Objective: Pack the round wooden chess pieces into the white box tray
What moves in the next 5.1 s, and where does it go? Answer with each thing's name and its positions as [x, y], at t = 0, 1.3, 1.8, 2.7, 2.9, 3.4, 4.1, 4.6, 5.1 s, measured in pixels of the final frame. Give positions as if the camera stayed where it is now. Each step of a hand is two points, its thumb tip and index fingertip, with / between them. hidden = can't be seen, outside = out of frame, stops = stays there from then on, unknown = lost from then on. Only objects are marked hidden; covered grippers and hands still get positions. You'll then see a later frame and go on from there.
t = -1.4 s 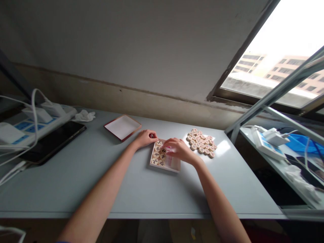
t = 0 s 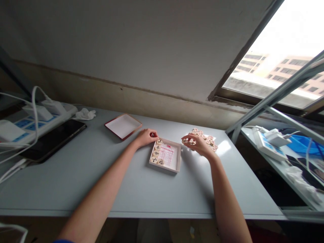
round wooden chess piece: [160, 161] [182, 141] hidden hidden hidden hidden hidden hidden hidden
round wooden chess piece: [157, 148] [157, 148] [157, 148] [157, 148] [157, 148] [157, 148] [177, 136] hidden hidden
round wooden chess piece: [156, 154] [156, 154] [156, 154] [156, 154] [156, 154] [156, 154] [156, 154] [155, 154] [181, 137]
right hand: [184, 143]/[181, 141] [182, 143]/[178, 140] [165, 145]/[161, 140] [175, 121]/[175, 113] [177, 117]/[175, 114] [174, 139]/[171, 138] [176, 137]/[174, 136] [158, 158]/[154, 154] [181, 137]/[179, 136]

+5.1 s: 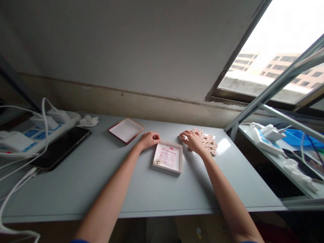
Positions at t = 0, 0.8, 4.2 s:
right hand: [182, 138]/[180, 137] [165, 159]/[161, 156] unknown

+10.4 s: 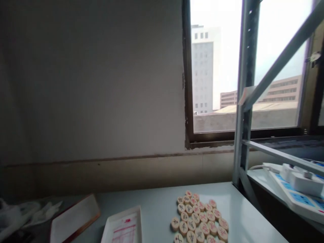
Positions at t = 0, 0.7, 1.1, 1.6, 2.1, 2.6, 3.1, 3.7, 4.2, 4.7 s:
white box tray: [123, 228] [123, 228] [123, 228] [123, 228] [131, 234] [127, 239] [124, 242] outside [127, 241] [126, 240]
folded red-printed chessboard sheet: [124, 231] [124, 231] [124, 231] [124, 231] [124, 231] [124, 231] [124, 231] [123, 241] [133, 216] outside
round wooden chess piece: hidden hidden outside [158, 214] hidden hidden hidden hidden hidden hidden

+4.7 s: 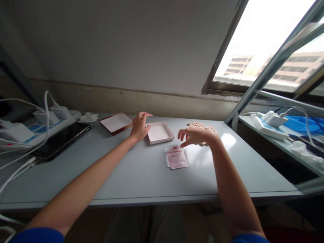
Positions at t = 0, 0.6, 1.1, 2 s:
white box tray: [160, 133] [160, 132] [166, 143] [166, 143]
folded red-printed chessboard sheet: [176, 157] [176, 155] [172, 127] [163, 139]
left hand: [148, 124]/[151, 116] [151, 131]/[152, 121] [158, 134]/[160, 131] [160, 133]/[162, 129]
right hand: [180, 148]/[178, 141] [179, 151]/[178, 148] [181, 127]/[179, 126] [169, 133]/[165, 131]

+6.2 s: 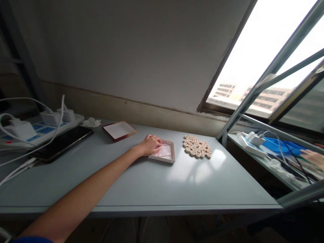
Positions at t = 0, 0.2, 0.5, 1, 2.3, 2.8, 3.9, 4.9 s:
round wooden chess piece: hidden hidden hidden hidden [187, 153] [162, 146] stops
round wooden chess piece: hidden hidden hidden hidden hidden hidden [175, 140] [165, 147]
left hand: [160, 148]/[163, 150] [160, 146]/[163, 148] [157, 140]/[159, 134] [158, 144]/[160, 138] [155, 140]/[156, 141] [158, 140]/[158, 142] [161, 148]/[159, 143] [158, 142]/[158, 143]

